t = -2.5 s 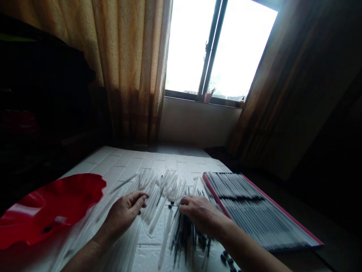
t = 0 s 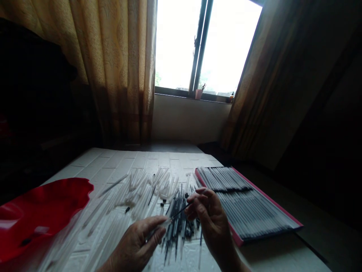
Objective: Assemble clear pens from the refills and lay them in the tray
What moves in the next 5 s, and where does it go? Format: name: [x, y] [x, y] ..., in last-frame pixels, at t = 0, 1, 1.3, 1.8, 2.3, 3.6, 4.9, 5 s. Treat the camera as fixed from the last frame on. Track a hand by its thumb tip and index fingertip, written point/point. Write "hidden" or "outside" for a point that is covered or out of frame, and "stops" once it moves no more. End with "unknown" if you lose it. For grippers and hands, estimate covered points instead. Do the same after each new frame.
clear pen barrel: [158, 228] [152, 217] [147, 209] [146, 207] [146, 208] [149, 214] stops
black ink refill: [180, 212] [167, 200] [154, 202] hidden hidden hidden hidden hidden
left hand: [165, 229]/[170, 223] [159, 217]/[163, 223] [152, 209]/[156, 212] [149, 208]/[152, 207] [149, 211]/[154, 206] [152, 216]/[157, 213] stops
right hand: [198, 200]/[198, 193] [176, 184]/[179, 188] [161, 201]/[154, 193] [162, 206]/[160, 208] [164, 199]/[160, 202] [157, 203]/[161, 215] [159, 209]/[157, 211] [159, 208]/[158, 212]

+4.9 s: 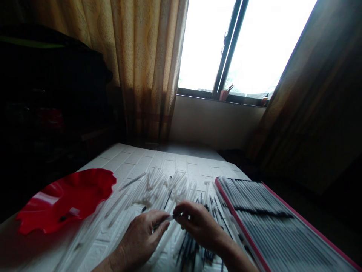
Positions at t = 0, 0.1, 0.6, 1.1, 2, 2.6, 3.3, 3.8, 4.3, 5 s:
clear pen barrel: [164, 220] [165, 219] [165, 221] [167, 220] [165, 213] [163, 213] [171, 211] [174, 220] [183, 224] [185, 236]
black pen end plug: [174, 216] [174, 216] [175, 218] [176, 217] [166, 195] hidden hidden hidden hidden hidden
clear pen cap: hidden hidden hidden hidden hidden hidden [219, 214] [208, 222] [201, 224] [196, 237]
left hand: [168, 222]/[173, 219] [168, 222]/[172, 220] [167, 223]/[172, 220] [171, 223]/[175, 219] [170, 215]/[172, 218] [168, 213]/[171, 209] [170, 218]/[171, 210] [171, 224]/[177, 219] [172, 228]/[179, 225] [175, 236]/[179, 246]
right hand: [177, 218]/[175, 219] [176, 216]/[175, 220] [178, 221]/[176, 221] [178, 216]/[182, 225] [234, 246]/[235, 257] [232, 213]/[227, 215] [222, 217]/[221, 218] [211, 225]/[206, 223] [202, 226]/[199, 226] [197, 236]/[204, 256]

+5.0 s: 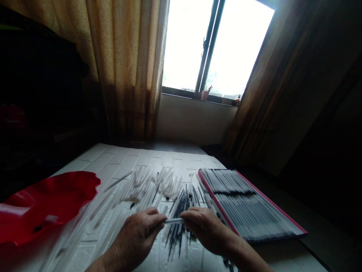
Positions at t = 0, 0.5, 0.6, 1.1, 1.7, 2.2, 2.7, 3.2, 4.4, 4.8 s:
clear pen barrel: [173, 221] [176, 226] [177, 225] [221, 203] [248, 200] [242, 210] hidden hidden hidden hidden
clear pen barrel: hidden hidden hidden hidden hidden hidden hidden hidden [166, 229] [166, 215]
left hand: [163, 223]/[167, 231] [165, 228]/[171, 232] [166, 226]/[172, 228] [162, 221]/[166, 225] [163, 225]/[166, 231] [163, 225]/[165, 232] [158, 220]/[162, 227] [153, 217]/[155, 225] [162, 223]/[172, 206] [161, 215]/[165, 210]
right hand: [182, 219]/[189, 234] [186, 226]/[184, 236] [190, 225]/[186, 232] [240, 206]/[233, 201] [235, 189]/[236, 187] [233, 197]/[229, 197] [225, 191]/[222, 192] [193, 194]/[197, 199] [168, 200]/[171, 207] [191, 214]/[184, 214]

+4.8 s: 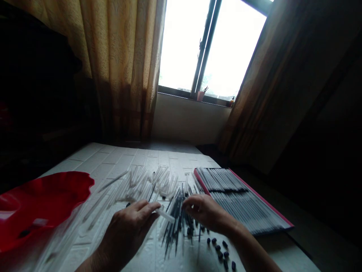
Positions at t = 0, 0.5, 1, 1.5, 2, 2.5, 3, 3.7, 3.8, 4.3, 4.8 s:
clear pen barrel: [162, 214] [160, 209] [162, 210] [162, 211] [153, 206] [161, 202] [161, 210] [164, 211] [164, 212] [161, 209] [161, 211]
black ink refill: hidden [187, 225] [173, 207] [173, 208] hidden hidden hidden hidden hidden hidden hidden
right hand: [187, 212]/[181, 212] [192, 231]/[187, 235] [180, 208]/[175, 209] [179, 206]/[176, 209] [163, 202]/[166, 206] [193, 186]/[195, 191] [202, 211]/[201, 212] [183, 212]/[178, 208] [182, 216]/[180, 212] [195, 196]/[190, 191] [191, 210]/[186, 207]

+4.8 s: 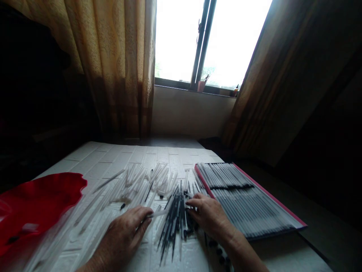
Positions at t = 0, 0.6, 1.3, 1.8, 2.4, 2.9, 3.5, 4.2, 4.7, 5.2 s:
clear pen barrel: [156, 214] [157, 215] [161, 215] [161, 217] [163, 218] [164, 217] [167, 221] [163, 221] [166, 220] [162, 218]
black pen end plug: hidden [185, 209] [177, 213] [174, 216] [173, 215] [175, 214] hidden hidden hidden [174, 215]
left hand: [150, 217]/[154, 214] [150, 219]/[154, 216] [152, 222]/[158, 215] [153, 222]/[159, 218] [155, 222]/[161, 219] [154, 223]/[161, 221] [158, 225]/[166, 222] [154, 224]/[161, 225] [157, 225]/[164, 226] [153, 222]/[160, 223]
right hand: [191, 210]/[185, 207] [188, 209]/[185, 209] [179, 215]/[174, 212] [174, 219]/[170, 217] [174, 216]/[169, 215] [175, 211]/[174, 217] [175, 209]/[186, 231] [175, 218]/[177, 228] [176, 214]/[183, 234] [176, 216]/[175, 220]

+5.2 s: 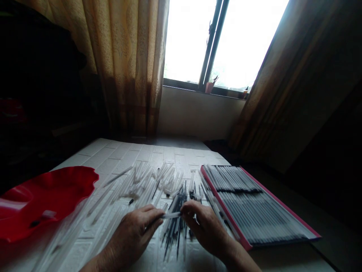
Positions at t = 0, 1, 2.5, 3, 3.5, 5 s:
clear pen barrel: [170, 215] [171, 218] [151, 202] [141, 212] [156, 209] [170, 216]
black pen end plug: [182, 214] [182, 216] [166, 219] [139, 242] hidden hidden
clear pen cap: hidden hidden hidden hidden [199, 191] [183, 211]
left hand: [161, 219]/[168, 220] [162, 221]/[168, 222] [148, 189]/[147, 193] [145, 188]/[148, 187] [162, 211]/[163, 208] [161, 221]/[168, 219]
right hand: [184, 215]/[183, 218] [183, 220]/[182, 218] [219, 229]/[222, 242] [212, 240]/[203, 238] [199, 192]/[197, 192] [182, 213]/[180, 214]

